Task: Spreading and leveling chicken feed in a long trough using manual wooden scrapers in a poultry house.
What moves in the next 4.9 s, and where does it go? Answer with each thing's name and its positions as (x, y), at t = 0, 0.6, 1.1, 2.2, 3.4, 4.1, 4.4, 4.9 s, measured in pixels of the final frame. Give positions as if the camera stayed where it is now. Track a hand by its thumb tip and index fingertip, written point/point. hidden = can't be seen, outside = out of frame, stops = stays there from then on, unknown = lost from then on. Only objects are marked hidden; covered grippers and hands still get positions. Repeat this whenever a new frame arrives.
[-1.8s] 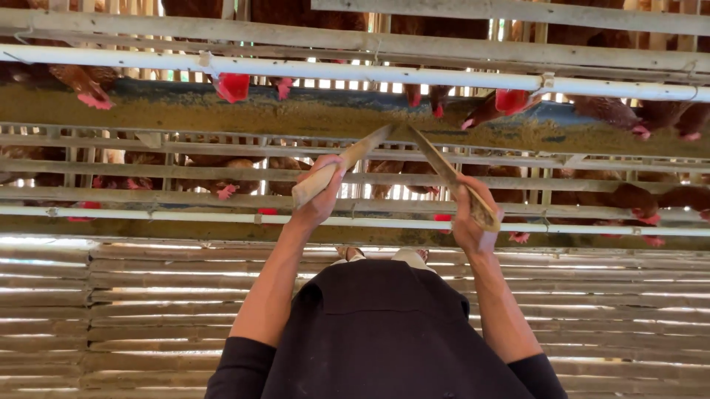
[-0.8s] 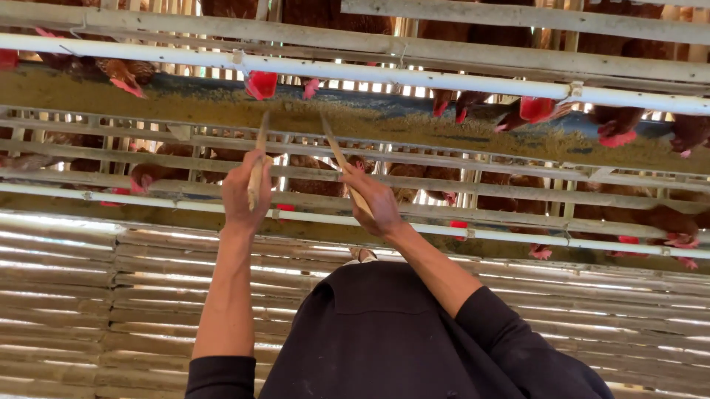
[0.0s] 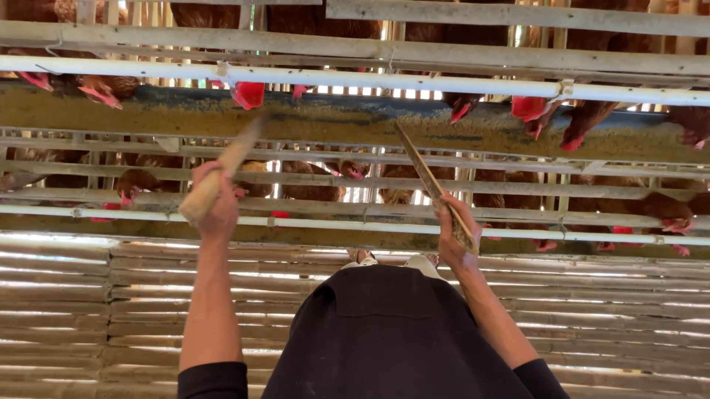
wooden scraper: (225, 168) (252, 164) (290, 169) (298, 179) (378, 182) (364, 190) (380, 178) (274, 178)
wooden scraper: (436, 186) (433, 185) (427, 183) (467, 183) (520, 191) (481, 194) (495, 193) (470, 196)
left hand: (229, 177)/(225, 166) (262, 169)/(262, 160) (300, 175)/(300, 166) (306, 188)/(303, 179) (383, 189)/(384, 182) (375, 196)/(372, 189) (383, 182)/(383, 175) (276, 188)/(272, 182)
right hand: (446, 205)/(441, 196) (445, 205)/(438, 195) (435, 204)/(430, 194) (474, 199)/(467, 189) (521, 205)/(515, 192) (484, 207)/(475, 194) (504, 210)/(497, 198) (479, 215)/(472, 203)

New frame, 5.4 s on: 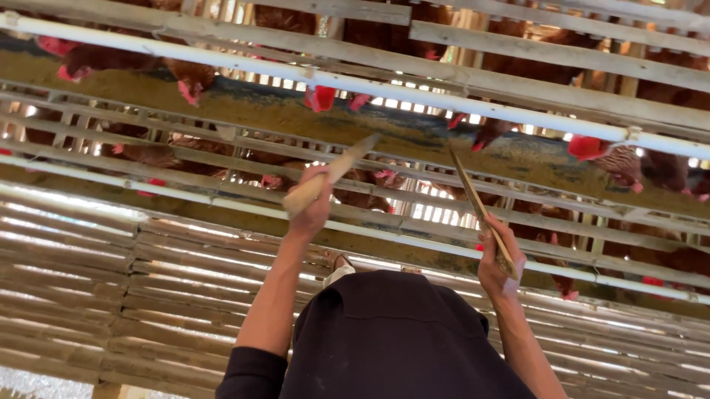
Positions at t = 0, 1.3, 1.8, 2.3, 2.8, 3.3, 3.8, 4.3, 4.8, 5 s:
wooden scraper: (331, 174) (193, 143) (175, 135) (201, 146) (223, 150) (233, 163) (224, 161) (338, 158) (280, 135) (359, 158)
wooden scraper: (481, 212) (427, 204) (425, 210) (414, 203) (394, 202) (307, 161) (378, 186) (424, 201) (452, 202) (453, 201)
left hand: (335, 180)/(334, 175) (203, 145)/(203, 140) (190, 133)/(189, 127) (210, 144)/(209, 143) (234, 154)/(232, 149) (239, 168)/(240, 161) (232, 167)/(230, 158) (345, 167)/(347, 161) (286, 143)/(290, 137) (359, 165)/(367, 159)
right hand: (492, 230)/(486, 218) (436, 223)/(433, 210) (434, 229)/(431, 216) (424, 221)/(420, 208) (402, 220)/(396, 208) (319, 172)/(310, 160) (388, 199)/(383, 183) (438, 215)/(435, 200) (464, 219)/(460, 204) (466, 214)/(461, 199)

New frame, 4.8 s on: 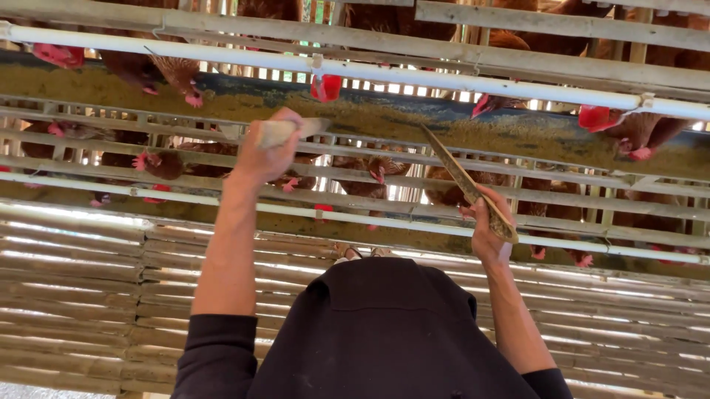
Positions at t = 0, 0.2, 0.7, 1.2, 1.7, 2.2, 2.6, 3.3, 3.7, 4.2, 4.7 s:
wooden scraper: (293, 130) (374, 147) (313, 125) (310, 142) (278, 139) (124, 125) (177, 139) (111, 140) (62, 148) (86, 151) (131, 135)
wooden scraper: (469, 184) (471, 183) (492, 188) (484, 182) (456, 179) (390, 179) (336, 179) (275, 164) (203, 151) (202, 149) (278, 163)
left hand: (300, 137)/(304, 130) (375, 154)/(382, 147) (324, 133)/(328, 132) (322, 153)/(326, 146) (284, 141)/(292, 136) (141, 132)/(143, 126) (178, 143)/(178, 136) (120, 145)/(121, 138) (77, 152)/(69, 147) (96, 155)/(94, 147) (141, 139)/(140, 133)
right hand: (483, 200)/(477, 186) (485, 195)/(479, 180) (508, 203)/(501, 189) (498, 196)/(491, 182) (469, 193)/(463, 179) (402, 194)/(398, 180) (347, 194)/(343, 179) (274, 175)/(265, 165) (208, 171)/(195, 162) (210, 172)/(195, 161) (284, 175)/(277, 167)

